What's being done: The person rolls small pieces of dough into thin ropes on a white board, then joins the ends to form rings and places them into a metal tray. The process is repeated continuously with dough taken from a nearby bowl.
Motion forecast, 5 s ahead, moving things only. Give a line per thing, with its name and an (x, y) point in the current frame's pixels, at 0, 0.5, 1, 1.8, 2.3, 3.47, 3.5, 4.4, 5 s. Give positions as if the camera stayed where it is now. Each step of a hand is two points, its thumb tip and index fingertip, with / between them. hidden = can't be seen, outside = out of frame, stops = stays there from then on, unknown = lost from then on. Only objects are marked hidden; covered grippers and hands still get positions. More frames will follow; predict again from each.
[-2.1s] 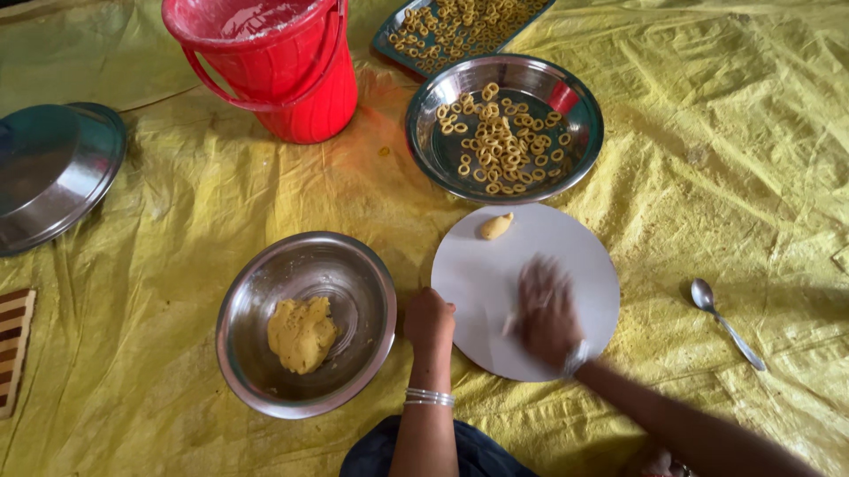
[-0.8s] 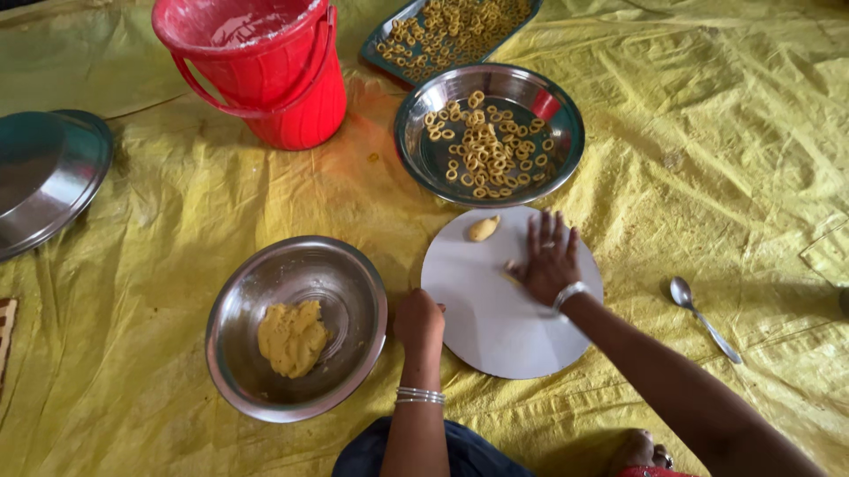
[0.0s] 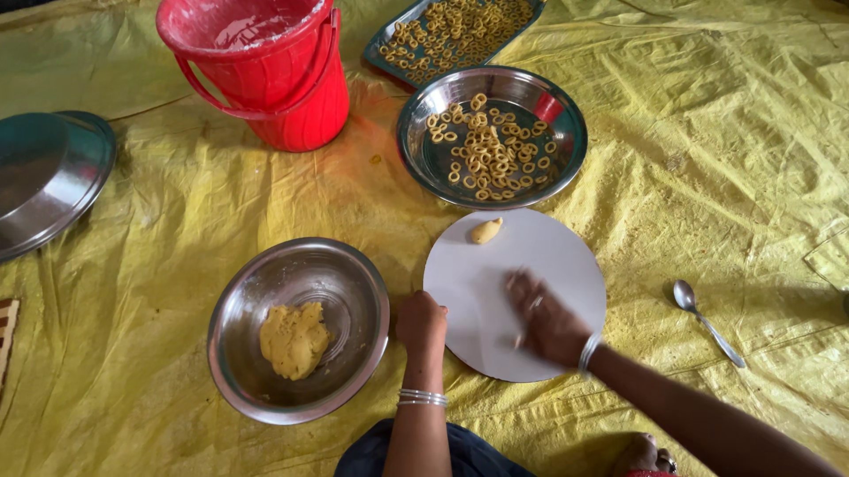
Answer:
thin yellow dough rope: (539, 306) (529, 303) (539, 282) (538, 307) (538, 307) (540, 277) (541, 277) (532, 306) (549, 293)
left hand: (444, 307)/(430, 310) (445, 308)/(431, 311) (442, 308)/(431, 314) outside outside (484, 317)/(458, 289) (476, 321)/(449, 290) (457, 316)/(441, 283) (458, 320)/(439, 283)
right hand: (512, 340)/(513, 283) (506, 337)/(512, 277) (531, 276)/(550, 229) (618, 357)/(644, 360) (673, 354)/(671, 349) (516, 306)/(537, 259) (517, 302)/(539, 255) (540, 323)/(545, 306) (535, 326)/(550, 282)

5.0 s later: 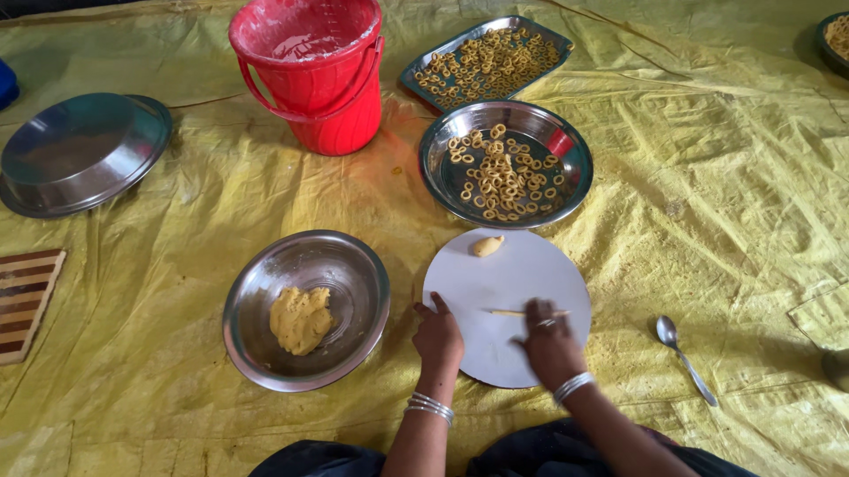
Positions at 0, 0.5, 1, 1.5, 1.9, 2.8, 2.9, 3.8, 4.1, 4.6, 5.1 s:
right hand: (513, 344)/(533, 304) (476, 362)/(506, 320) (487, 366)/(525, 322) (483, 367)/(517, 323) (479, 345)/(499, 298) (469, 346)/(485, 296) (472, 352)/(488, 301) (486, 341)/(517, 298) (506, 340)/(541, 303) (506, 346)/(539, 309) (494, 339)/(517, 301)

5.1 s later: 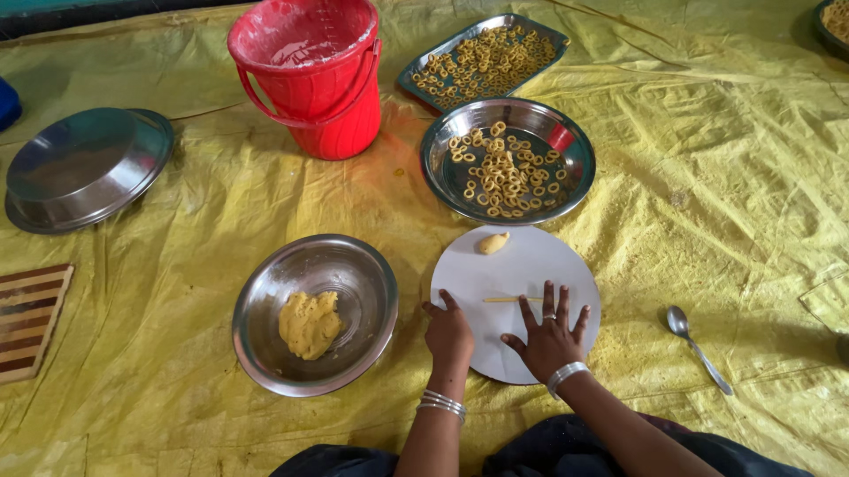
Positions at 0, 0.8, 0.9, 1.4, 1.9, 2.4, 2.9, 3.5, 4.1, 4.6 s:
thin yellow dough rope: (529, 299) (523, 298) (530, 310) (529, 309) (524, 297) (522, 295) (523, 306) (522, 319) (512, 295) (494, 256)
right hand: (504, 335)/(525, 296) (478, 332)/(493, 285) (482, 362)/(497, 312) (481, 359)/(493, 310) (475, 341)/(479, 292) (479, 318)/(497, 272) (496, 331)/(507, 284) (519, 357)/(533, 304) (509, 304)/(505, 297) (517, 251)/(520, 247)

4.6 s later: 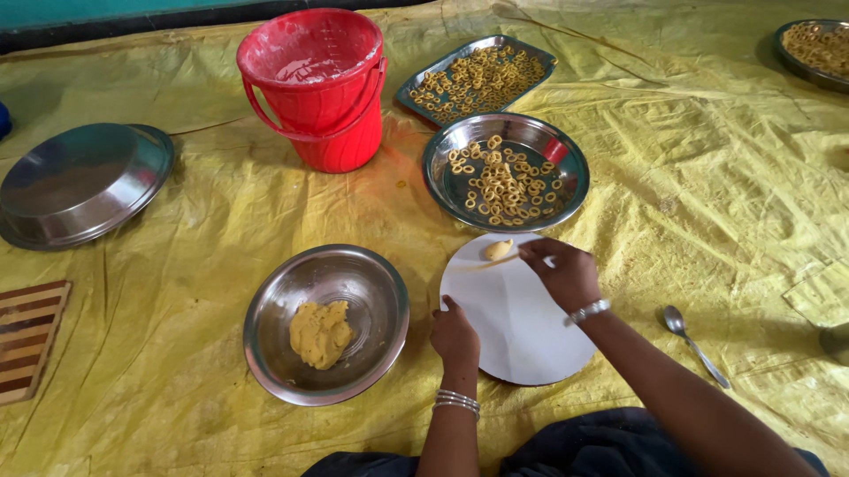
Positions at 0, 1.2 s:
thin yellow dough rope: (501, 261) (510, 305)
left hand: (456, 322)/(439, 295) (509, 308)/(509, 307)
right hand: (523, 255)/(526, 252) (531, 308)/(523, 306)

